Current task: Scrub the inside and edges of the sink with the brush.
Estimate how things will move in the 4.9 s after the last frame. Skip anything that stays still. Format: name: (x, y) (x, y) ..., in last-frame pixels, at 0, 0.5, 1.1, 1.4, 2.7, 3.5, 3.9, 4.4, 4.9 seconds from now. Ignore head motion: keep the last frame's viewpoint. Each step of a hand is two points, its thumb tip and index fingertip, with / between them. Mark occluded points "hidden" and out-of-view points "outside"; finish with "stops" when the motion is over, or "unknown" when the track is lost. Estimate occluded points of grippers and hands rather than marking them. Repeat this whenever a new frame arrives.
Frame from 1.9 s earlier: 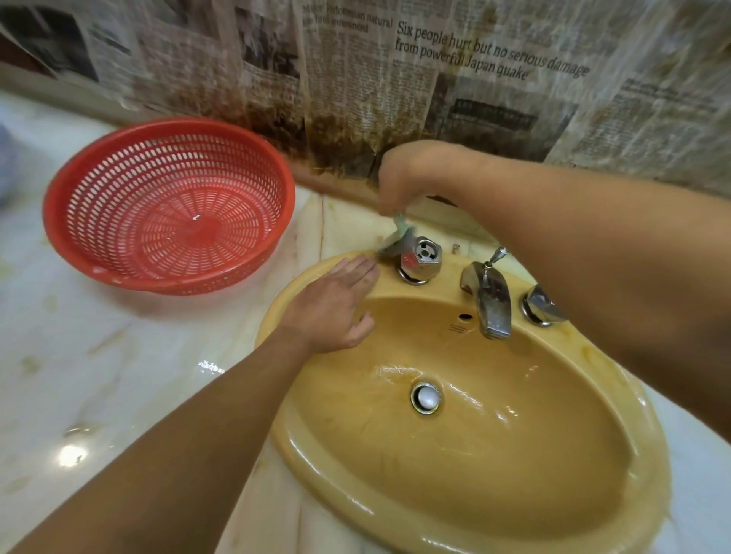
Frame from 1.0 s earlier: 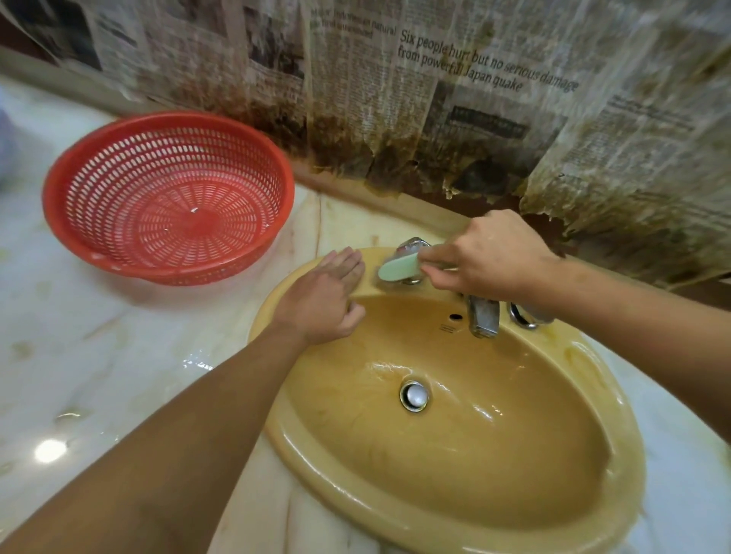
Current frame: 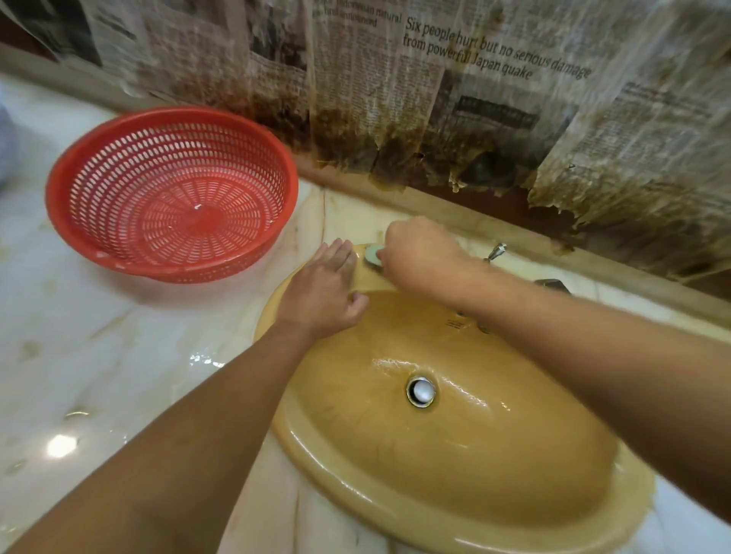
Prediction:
green scrub brush with dark bristles: (376, 255) (375, 280) (400, 234) (452, 238) (518, 283) (523, 289) (508, 304) (513, 337) (544, 319)
left hand: (356, 294)/(347, 254) (353, 278)/(344, 248) (367, 284)/(350, 245) (372, 283)/(375, 250) (381, 295)/(388, 259) (385, 298)/(392, 258) stops
right hand: (383, 246)/(397, 247) (387, 273)/(387, 290) (418, 214)/(421, 220) (464, 214)/(473, 227) (533, 275)/(525, 282) (543, 290)/(536, 328) (526, 305)/(505, 334) (534, 339)/(515, 364) (567, 323)/(549, 326)

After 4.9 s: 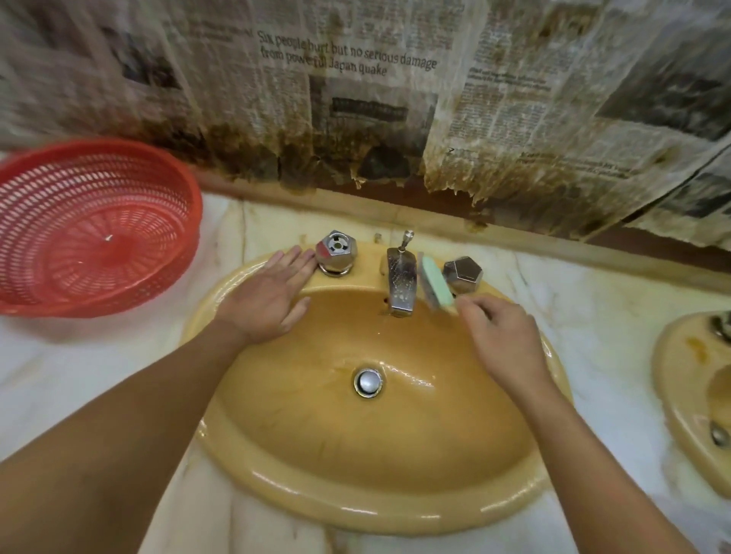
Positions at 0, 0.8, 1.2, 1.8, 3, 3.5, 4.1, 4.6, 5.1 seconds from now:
green scrub brush with dark bristles: (443, 296) (368, 260) (367, 261) (368, 251) (427, 287) (423, 289) (429, 311) (388, 315) (370, 266)
right hand: (461, 296)/(450, 301) (354, 255)/(356, 234) (356, 249)/(361, 232) (375, 234)/(379, 231) (442, 294)/(438, 301) (437, 290)/(428, 305) (441, 321)/(437, 328) (386, 334)/(398, 330) (361, 253)/(365, 231)

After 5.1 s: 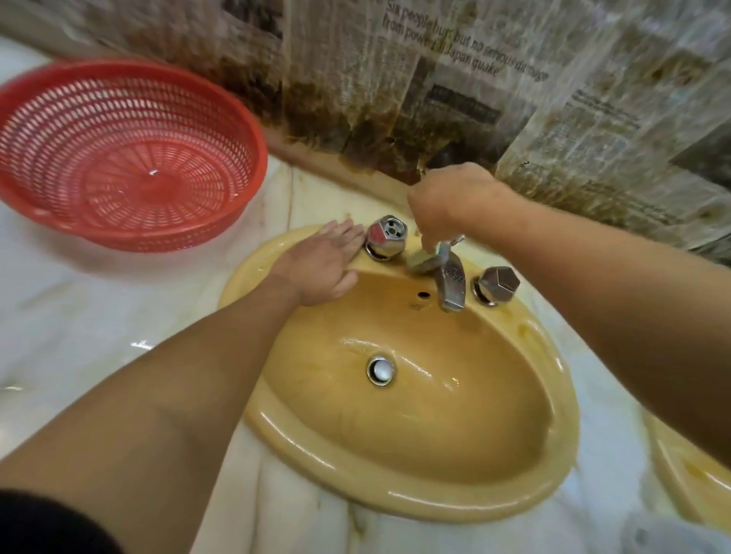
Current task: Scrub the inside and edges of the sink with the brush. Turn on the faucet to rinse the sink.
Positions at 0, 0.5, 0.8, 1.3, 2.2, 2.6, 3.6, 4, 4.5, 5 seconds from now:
green scrub brush with dark bristles: (432, 257) (427, 279) (440, 309) (453, 354) (420, 350) (425, 354) (429, 354) (424, 366) (419, 353) (425, 350)
left hand: (359, 268)/(363, 227) (360, 267)/(362, 229) (360, 265)/(361, 229) (425, 335)/(422, 331) (427, 333)/(415, 335) (432, 338)/(422, 343) (434, 336)/(425, 341) (422, 350)/(418, 351) (422, 348)/(417, 345) (426, 336)/(421, 335)
right hand: (426, 243)/(434, 222) (425, 264)/(439, 244) (446, 305)/(446, 297) (471, 365)/(457, 372) (484, 278)/(503, 278) (487, 288)/(496, 274) (499, 292)/(504, 256) (422, 328)/(421, 334) (428, 302)/(420, 333) (439, 335)/(418, 354)

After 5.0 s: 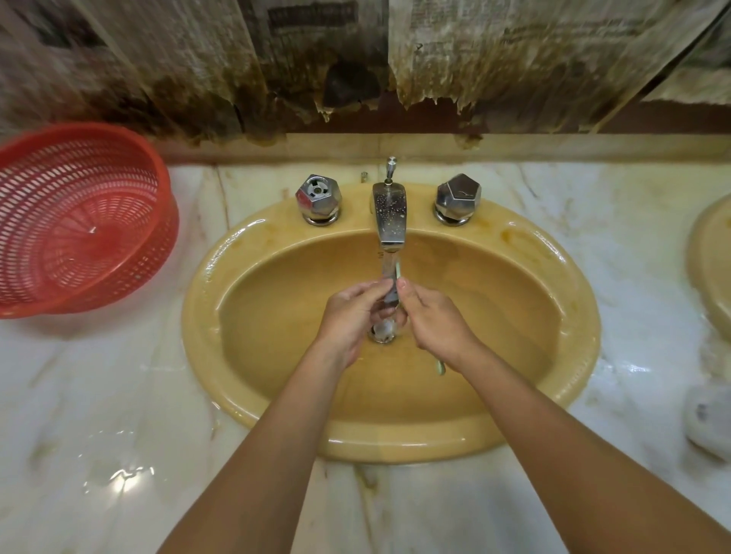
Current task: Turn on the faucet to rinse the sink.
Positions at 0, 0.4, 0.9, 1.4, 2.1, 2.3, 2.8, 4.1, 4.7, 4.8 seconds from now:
green scrub brush with dark bristles: (394, 297) (391, 298) (394, 293) (403, 304) (389, 293) (397, 285) (565, 281) (635, 316) stops
left hand: (392, 283)/(390, 283) (391, 266)/(387, 261) (386, 286)/(380, 277) (398, 265)/(390, 262) (389, 286)/(376, 266) (398, 294)/(385, 273) (403, 304)/(399, 292) (331, 383)/(321, 369) (322, 332)/(342, 294) (328, 306)/(345, 264)
right hand: (401, 277)/(386, 305) (398, 275)/(396, 315) (392, 259)/(389, 298) (407, 273)/(390, 300) (389, 252)/(385, 294) (393, 266)/(392, 300) (597, 278)/(607, 279) (398, 280)/(377, 281) (368, 260)/(339, 271) (373, 257)/(347, 270)

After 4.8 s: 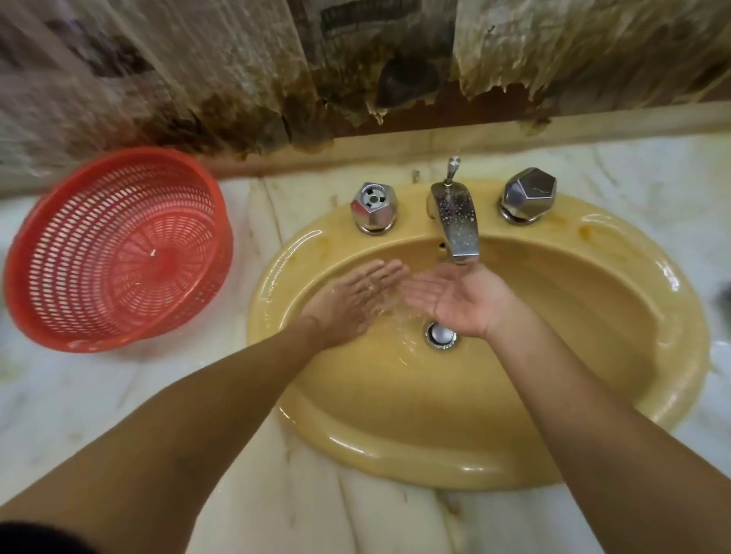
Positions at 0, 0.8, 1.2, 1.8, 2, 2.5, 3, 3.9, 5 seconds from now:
left hand: (386, 317)/(402, 272) (407, 294)/(429, 256) (401, 309)/(422, 271) (371, 336)/(372, 282) (409, 402)/(394, 350) (425, 415)/(406, 369) (436, 429)/(415, 391) (409, 405)/(387, 362) (484, 333)/(501, 358)
right hand: (434, 265)/(405, 279) (473, 265)/(454, 257) (454, 271)/(422, 273) (420, 279)/(393, 296) (411, 294)/(385, 318) (416, 281)/(385, 298) (434, 272)/(404, 285) (453, 419)/(464, 389) (492, 394)/(501, 352)

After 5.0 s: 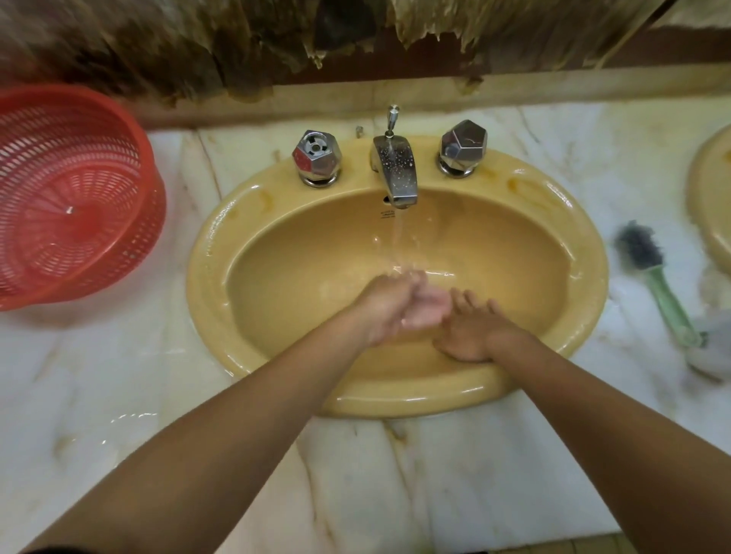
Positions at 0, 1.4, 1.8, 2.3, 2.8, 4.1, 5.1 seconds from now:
left hand: (426, 279)/(440, 299) (370, 250)/(394, 234) (380, 238)/(407, 231) (375, 235)/(396, 226) (443, 244)/(472, 253) (334, 266)/(361, 238) (327, 332)/(322, 281)
right hand: (434, 338)/(443, 302) (478, 327)/(479, 287) (482, 306)/(469, 262) (482, 286)/(462, 247) (502, 299)/(489, 256) (403, 216)/(365, 214) (380, 218)/(346, 233)

